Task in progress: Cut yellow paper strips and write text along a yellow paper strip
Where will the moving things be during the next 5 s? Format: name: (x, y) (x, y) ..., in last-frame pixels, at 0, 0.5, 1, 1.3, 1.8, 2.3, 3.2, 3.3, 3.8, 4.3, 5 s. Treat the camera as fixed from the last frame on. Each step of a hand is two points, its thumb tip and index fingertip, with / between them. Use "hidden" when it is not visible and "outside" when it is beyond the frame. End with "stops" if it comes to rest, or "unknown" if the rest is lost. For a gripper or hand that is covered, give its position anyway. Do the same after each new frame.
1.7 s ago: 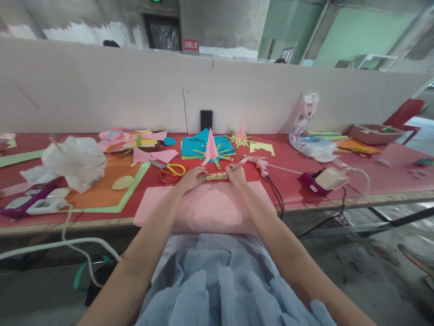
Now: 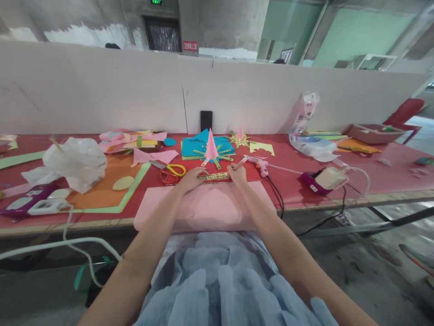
yellow paper strip with writing: (214, 177) (214, 177) (214, 177) (214, 177) (214, 177) (214, 177) (215, 176) (215, 176) (213, 166) (216, 161) (216, 162)
white pen: (240, 163) (240, 163) (240, 164) (240, 163) (241, 162) (241, 163) (241, 167) (241, 166) (235, 171) (241, 169) (244, 169)
left hand: (206, 178)/(209, 175) (206, 178)/(209, 175) (205, 178)/(209, 175) (206, 178)/(209, 175) (206, 178)/(209, 175) (206, 178)/(209, 175) (205, 178)/(205, 176) (205, 177)/(205, 175) (204, 171)/(203, 170) (198, 167)/(198, 166) (205, 177)/(210, 166)
right hand: (229, 167)/(230, 172) (229, 167)/(230, 172) (229, 167)/(230, 172) (229, 168)/(230, 173) (230, 167)/(231, 172) (230, 167)/(230, 172) (234, 159)/(234, 163) (234, 159)/(234, 161) (226, 163)/(228, 164) (233, 160)/(233, 162) (228, 161)/(230, 163)

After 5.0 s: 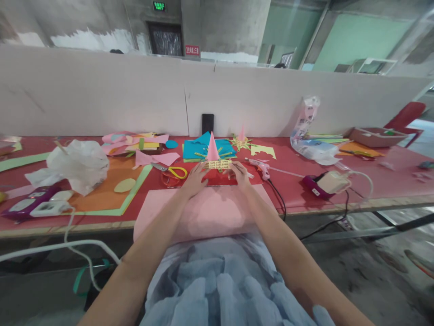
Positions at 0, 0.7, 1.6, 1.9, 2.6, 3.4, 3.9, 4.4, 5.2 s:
yellow paper strip with writing: (218, 165) (210, 160) (212, 168) (211, 168) (209, 169) (210, 165) (211, 175) (209, 178) (211, 179)
white pen: (245, 172) (234, 174) (237, 177) (237, 178) (236, 179) (244, 172) (239, 173) (240, 172) (247, 170)
left hand: (206, 180)/(211, 169) (211, 177)/(214, 165) (203, 167)/(205, 159) (203, 167)/(206, 159) (207, 172)/(207, 168) (191, 165)/(195, 164) (197, 172)/(204, 171) (208, 178)/(209, 175) (212, 180)/(211, 177)
right hand: (230, 164)/(231, 166) (223, 169)/(222, 167) (221, 176)/(221, 177) (220, 178)/(222, 177) (221, 179)/(221, 178) (234, 164)/(236, 165) (237, 161)/(235, 164) (236, 162)/(238, 164) (237, 162)/(240, 162)

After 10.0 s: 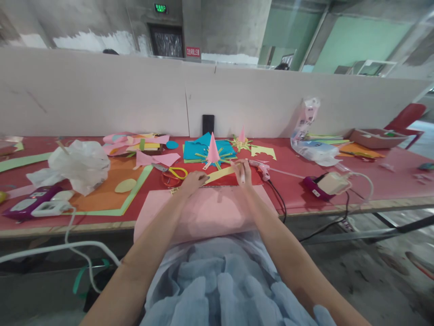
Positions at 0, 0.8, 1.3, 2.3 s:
left hand: (209, 177)/(207, 181) (226, 193)/(225, 185) (222, 196)/(226, 187) (217, 193)/(220, 186)

